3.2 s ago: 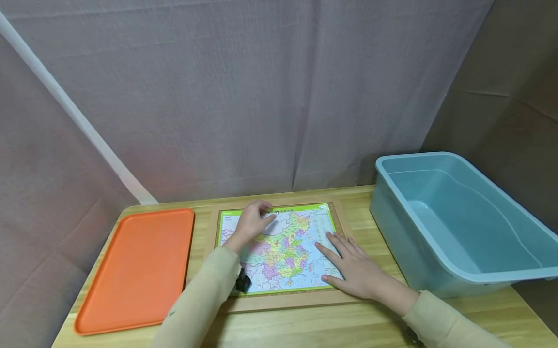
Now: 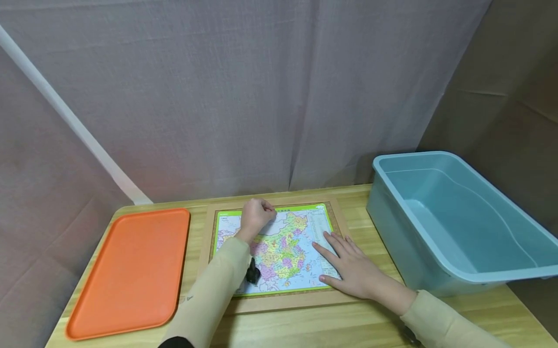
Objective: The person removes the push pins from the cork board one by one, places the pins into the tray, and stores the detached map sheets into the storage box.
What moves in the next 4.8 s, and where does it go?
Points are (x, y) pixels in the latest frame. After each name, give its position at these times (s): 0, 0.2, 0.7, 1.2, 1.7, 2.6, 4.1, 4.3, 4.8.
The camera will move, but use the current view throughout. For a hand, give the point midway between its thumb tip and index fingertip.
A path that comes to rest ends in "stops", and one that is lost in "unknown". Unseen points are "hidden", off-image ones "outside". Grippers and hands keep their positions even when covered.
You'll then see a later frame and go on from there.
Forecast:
small push pin: (275, 213) (275, 213) (272, 209) (266, 208) (255, 209) (231, 210) (200, 216) (196, 216) (187, 221)
left hand: (283, 213) (282, 212) (281, 208) (276, 207) (264, 207) (241, 210) (210, 214) (207, 214) (199, 218)

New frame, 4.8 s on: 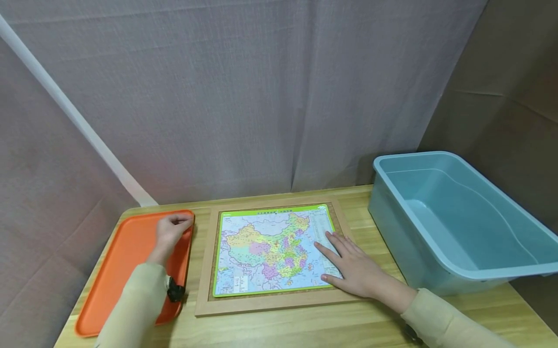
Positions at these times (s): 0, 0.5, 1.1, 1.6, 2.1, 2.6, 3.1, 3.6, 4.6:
left hand: (203, 219) (199, 223) (197, 227) (198, 228) (197, 228) (198, 223) (203, 218) (212, 215) (224, 216)

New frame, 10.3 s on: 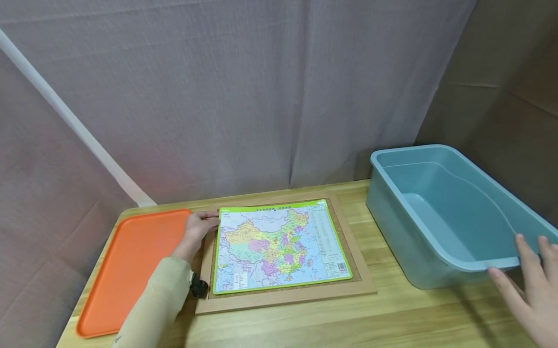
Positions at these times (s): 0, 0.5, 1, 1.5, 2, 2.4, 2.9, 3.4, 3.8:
right hand: (518, 246) (519, 246) (520, 247) (518, 230) (505, 229) (482, 243) (448, 261) unknown

